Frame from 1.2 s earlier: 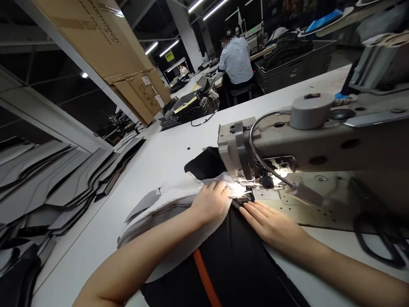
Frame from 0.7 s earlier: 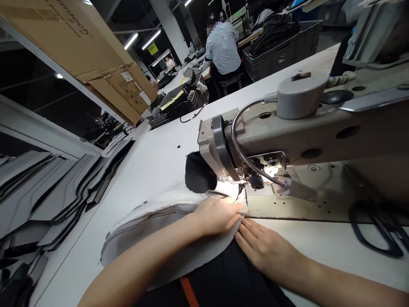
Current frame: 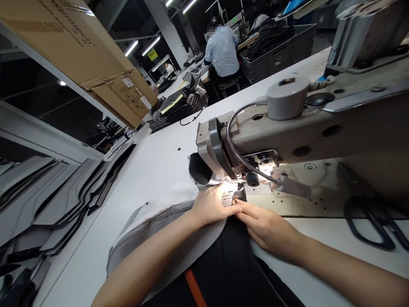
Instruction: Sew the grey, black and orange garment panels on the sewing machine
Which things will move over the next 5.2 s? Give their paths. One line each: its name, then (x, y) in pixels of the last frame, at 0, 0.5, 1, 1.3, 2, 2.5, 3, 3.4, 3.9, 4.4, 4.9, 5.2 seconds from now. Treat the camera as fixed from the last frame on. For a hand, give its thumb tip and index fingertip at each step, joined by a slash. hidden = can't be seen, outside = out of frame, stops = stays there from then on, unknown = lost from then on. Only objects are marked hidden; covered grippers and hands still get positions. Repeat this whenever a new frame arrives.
grey, black and orange garment panels: (198, 252) (195, 242) (196, 244) (196, 243) (200, 240) (201, 239) (202, 247) (206, 252) (206, 254) (212, 253) (214, 244) (221, 247)
left hand: (234, 203)/(229, 191) (224, 195)/(225, 197) (231, 204)/(232, 206) (234, 206)/(236, 206) (240, 200)/(238, 201) (231, 214)/(234, 192) (227, 222)/(237, 207) (225, 217)/(240, 196) (230, 225)/(239, 200) (236, 218)/(242, 199) (236, 204)/(242, 189) (236, 218)/(240, 190)
right hand: (253, 222)/(233, 212) (247, 223)/(227, 206) (231, 237)/(223, 216) (244, 233)/(232, 220) (250, 227)/(235, 214) (252, 220)/(241, 227) (237, 226)/(224, 224) (255, 245)/(229, 248) (252, 280)/(225, 268) (269, 259)/(245, 260) (270, 230)/(250, 235) (278, 242)/(247, 233)

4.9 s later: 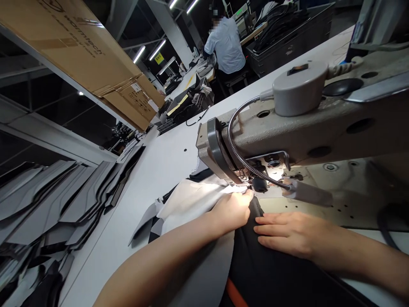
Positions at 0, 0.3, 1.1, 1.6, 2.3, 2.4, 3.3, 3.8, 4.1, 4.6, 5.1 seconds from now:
grey, black and orange garment panels: (220, 252) (228, 255) (227, 253) (225, 249) (224, 246) (225, 246) (218, 241) (219, 240) (219, 238) (216, 240) (201, 239)
left hand: (243, 209)/(251, 191) (244, 224)/(248, 193) (241, 224)/(248, 195) (245, 225)/(249, 195) (245, 207)/(252, 192) (246, 207)/(251, 192) (236, 217)/(249, 196) (235, 220)/(248, 195) (234, 216)/(249, 195) (243, 218)/(250, 193) (135, 257)/(158, 238)
right hand: (283, 240)/(260, 244) (293, 254)/(256, 242) (283, 223)/(257, 220) (295, 226)/(260, 220) (276, 222)/(254, 213) (276, 221)/(254, 212) (280, 256)/(275, 251) (264, 247)/(257, 255) (267, 250)/(246, 242) (264, 273)/(235, 270) (269, 283)/(241, 288)

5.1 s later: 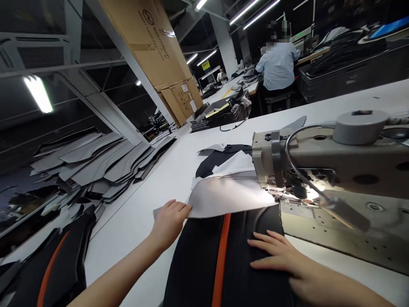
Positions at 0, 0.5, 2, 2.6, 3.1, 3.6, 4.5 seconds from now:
grey, black and orange garment panels: (227, 220) (230, 222) (242, 225) (240, 225) (239, 224) (243, 223) (243, 222)
left hand: (175, 214)/(190, 208) (241, 303)/(244, 306) (257, 213)/(267, 202) (258, 208)/(272, 205) (275, 219)/(268, 199) (273, 219)/(273, 203) (272, 234)/(263, 235)
right hand: (282, 275)/(255, 268) (239, 235)/(231, 219) (237, 269)/(225, 243) (238, 280)/(224, 251) (251, 292)/(239, 272) (287, 214)/(278, 205) (309, 293)/(283, 263)

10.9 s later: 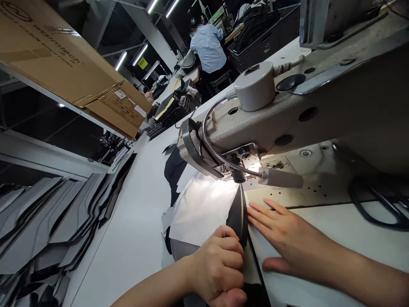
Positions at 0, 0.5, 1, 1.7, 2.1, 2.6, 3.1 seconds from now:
grey, black and orange garment panels: (208, 223) (211, 231) (211, 231) (214, 228) (216, 229) (213, 232) (212, 229)
left hand: (251, 303)/(224, 285) (237, 224)/(236, 196) (230, 213)/(234, 190) (232, 203)/(246, 189) unknown
right hand: (255, 266)/(246, 218) (247, 237)/(242, 210) (247, 236)/(241, 212) (251, 261)/(237, 241) (255, 258)/(235, 238) (270, 256)/(265, 266) unknown

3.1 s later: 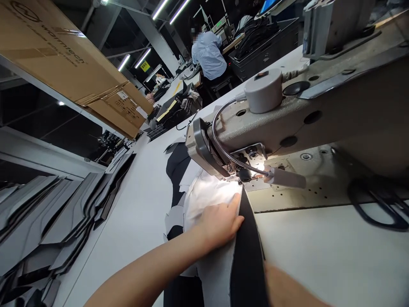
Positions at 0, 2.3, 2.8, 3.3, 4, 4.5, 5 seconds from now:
grey, black and orange garment panels: (214, 229) (213, 225) (213, 221) (213, 222) (212, 225) (212, 216) (208, 208)

